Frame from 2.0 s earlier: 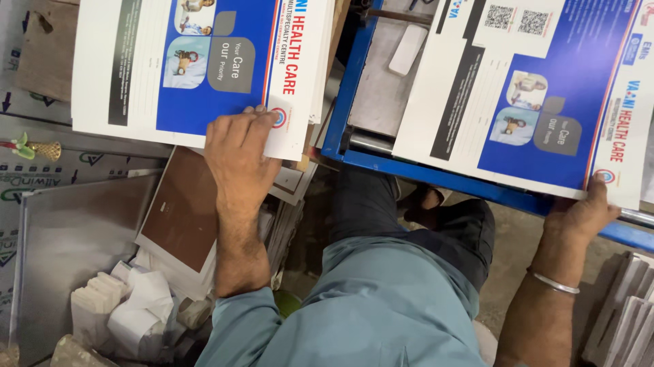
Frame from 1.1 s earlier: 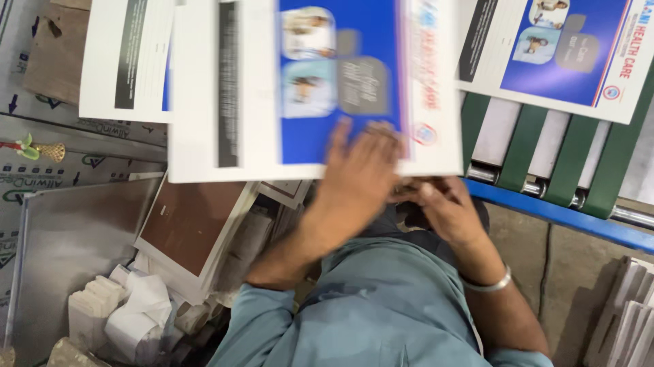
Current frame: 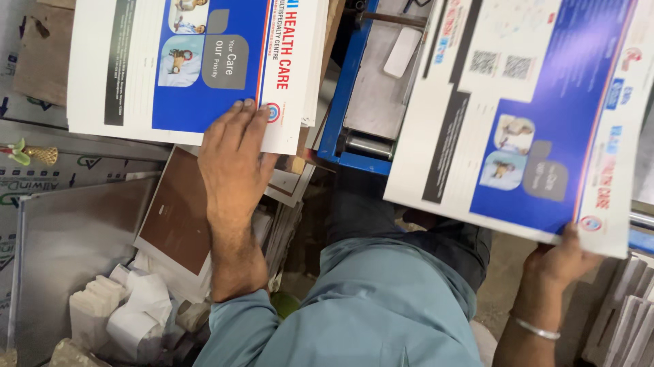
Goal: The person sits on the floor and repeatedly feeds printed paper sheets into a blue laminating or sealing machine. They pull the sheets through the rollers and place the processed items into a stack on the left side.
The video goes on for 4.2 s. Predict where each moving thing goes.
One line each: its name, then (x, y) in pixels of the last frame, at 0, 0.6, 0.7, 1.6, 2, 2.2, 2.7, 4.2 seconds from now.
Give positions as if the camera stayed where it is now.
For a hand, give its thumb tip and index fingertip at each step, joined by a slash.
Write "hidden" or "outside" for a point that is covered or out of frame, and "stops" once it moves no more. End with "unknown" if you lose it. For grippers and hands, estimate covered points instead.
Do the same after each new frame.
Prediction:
printed health care sheet: (531, 97) (533, 67) (536, 60) (612, 57) (612, 57) (612, 57) (612, 57) hidden
printed health care sheet: (192, 61) (194, 59) (193, 56) (393, 65) (545, 75) (544, 97) (517, 140) (546, 39)
printed health care sheet: hidden hidden hidden (194, 31) (194, 31) (194, 31) (194, 31) (223, 0)
left hand: (272, 142)/(263, 109) (269, 146)/(267, 118) (273, 146)/(268, 117) (446, 312)/(463, 271) outside outside outside (274, 138)/(264, 103)
right hand: (572, 222)/(591, 208) (577, 183)/(594, 169) (581, 178)/(593, 166) (506, 178)/(509, 154) (591, 206)/(610, 191) (586, 233)/(603, 218) (564, 260)/(582, 245) (528, 174)/(522, 165)

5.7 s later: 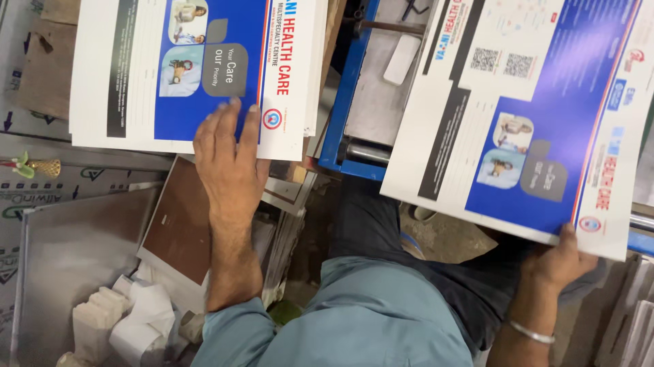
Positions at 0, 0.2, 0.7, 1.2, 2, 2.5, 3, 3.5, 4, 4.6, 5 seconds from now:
printed health care sheet: (521, 97) (522, 96) (532, 58) (539, 53) hidden hidden hidden hidden hidden hidden hidden
printed health care sheet: (192, 63) (193, 66) (193, 68) (182, 75) (505, 60) (528, 82) (524, 82) (524, 54) (527, 40) hidden hidden
printed health care sheet: hidden hidden hidden hidden (183, 69) (189, 71) (192, 59) (186, 65) (253, 75) (490, 53) (530, 71)
printed health care sheet: hidden hidden hidden hidden hidden hidden hidden hidden (77, 71) (77, 71) (180, 68)
left hand: (263, 139)/(254, 116) (257, 139)/(255, 117) (266, 142)/(258, 127) (237, 161)/(242, 119) (292, 147)/(272, 106) (268, 142)/(269, 119) (264, 139)/(267, 122) (269, 146)/(265, 121) (350, 171)/(347, 135) (282, 140)/(266, 101) (264, 137)/(268, 116)
right hand: (565, 225)/(584, 207) (568, 224)/(588, 208) (590, 154)/(602, 142) (545, 172)/(541, 163) (599, 164)/(614, 149) (599, 209)/(619, 193) (587, 202)/(603, 190) (599, 171)/(593, 162) (455, 184)/(443, 156) (585, 160)/(603, 141) (613, 187)/(625, 173)

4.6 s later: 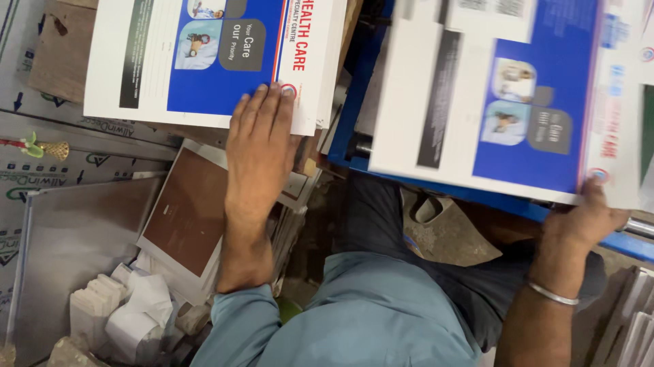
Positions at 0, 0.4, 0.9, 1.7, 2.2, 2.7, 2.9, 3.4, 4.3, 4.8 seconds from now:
printed health care sheet: (511, 66) (549, 86) (527, 127) (548, 60) (548, 60) (548, 60) hidden hidden hidden hidden
printed health care sheet: (206, 53) (213, 58) (218, 52) (214, 60) (283, 65) (480, 75) (542, 81) (528, 132) (542, 62) (542, 62)
printed health care sheet: hidden hidden hidden hidden (116, 50) (116, 50) (209, 58) (213, 49) (204, 55) (272, 73)
left hand: (303, 136)/(292, 96) (286, 132)/(292, 111) (281, 132)/(290, 112) (291, 140)/(292, 114) (339, 149)/(345, 113) (335, 158)/(322, 111) (293, 127)/(293, 96) (294, 134)/(293, 95) (298, 139)/(292, 103) (360, 144)/(361, 106)
right hand: (595, 177)/(614, 161) (620, 207)/(632, 193) (583, 249)/(599, 235) (607, 200)/(596, 194) (475, 191)/(464, 166) (571, 176)/(588, 158) (622, 196)/(635, 183) (583, 257)/(603, 241) (606, 189)/(602, 182) (489, 193)/(478, 168)

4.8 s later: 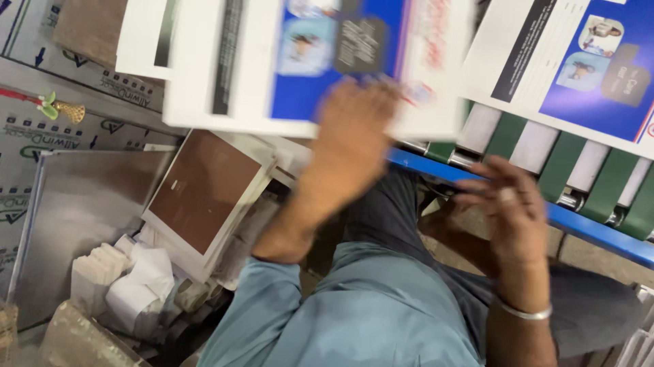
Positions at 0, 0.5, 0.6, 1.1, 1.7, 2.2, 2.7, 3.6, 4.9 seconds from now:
printed health care sheet: (317, 56) (524, 65) (562, 62) (570, 131) (583, 94) (554, 69) (554, 69) hidden hidden
printed health care sheet: (145, 36) (145, 36) (145, 36) (261, 28) (254, 15) (254, 36) (258, 40) (512, 60) (552, 90)
printed health care sheet: hidden hidden hidden hidden hidden hidden hidden (237, 43) outside
left hand: (388, 136)/(394, 97) (365, 142)/(358, 93) (335, 118)/(329, 71) (322, 115)/(325, 80) (331, 88)/(320, 71) (340, 96)/(324, 67) (328, 105)/(318, 70) (342, 139)/(328, 90) (301, 115)/(298, 75)
right hand: (511, 193)/(500, 167) (603, 190)/(620, 171) (626, 194)/(649, 181) (595, 255)/(610, 244) (598, 212)/(615, 203) (609, 219)/(605, 210) (556, 221)/(552, 211) (602, 178)/(605, 159) (580, 212)/(595, 203)

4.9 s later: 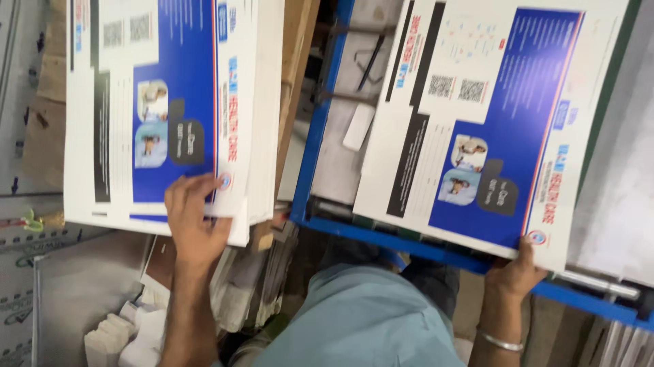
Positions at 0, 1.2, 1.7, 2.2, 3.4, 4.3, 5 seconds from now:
printed health care sheet: (485, 117) (492, 33) (492, 33) (492, 33) hidden hidden hidden
printed health care sheet: (161, 76) (157, 56) (151, 69) (156, 54) (529, 44) (534, 58) hidden
printed health care sheet: hidden hidden hidden hidden (157, 49) (151, 115) (519, 98)
left hand: (228, 209)/(216, 179) (215, 209)/(198, 171) (207, 208)/(189, 170) (209, 205)/(197, 170) (254, 254)/(194, 198) (201, 237)/(195, 210) (253, 232)/(244, 199)
right hand: (524, 236)/(539, 225) outside/(622, 119) unknown

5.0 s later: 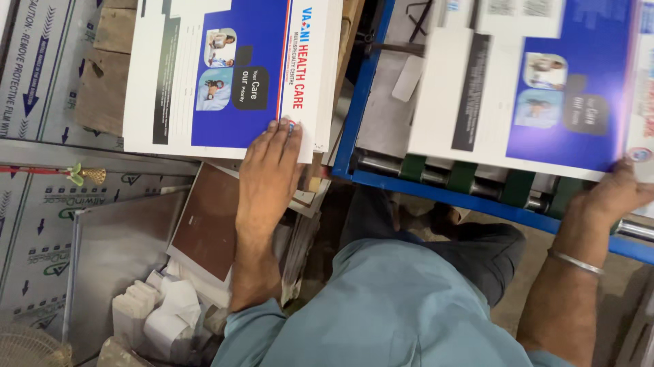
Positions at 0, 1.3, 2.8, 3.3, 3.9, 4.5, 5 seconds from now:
printed health care sheet: (227, 61) (223, 66) (529, 105) (541, 69) (538, 51) (538, 51) hidden
printed health care sheet: hidden hidden (224, 69) (223, 73) (219, 75) (326, 81) (545, 70)
left hand: (300, 163)/(297, 127) (250, 154)/(254, 122) (297, 146)/(294, 129) (305, 148)/(296, 133) (281, 161)/(282, 131) (407, 197)/(404, 152) (301, 159)/(300, 127)
right hand: (619, 154)/(632, 143) (533, 176)/(527, 168) (589, 222)/(604, 207) (612, 167)/(620, 160) (516, 167)/(510, 155) (433, 153)/(428, 132) (629, 160)/(650, 147)

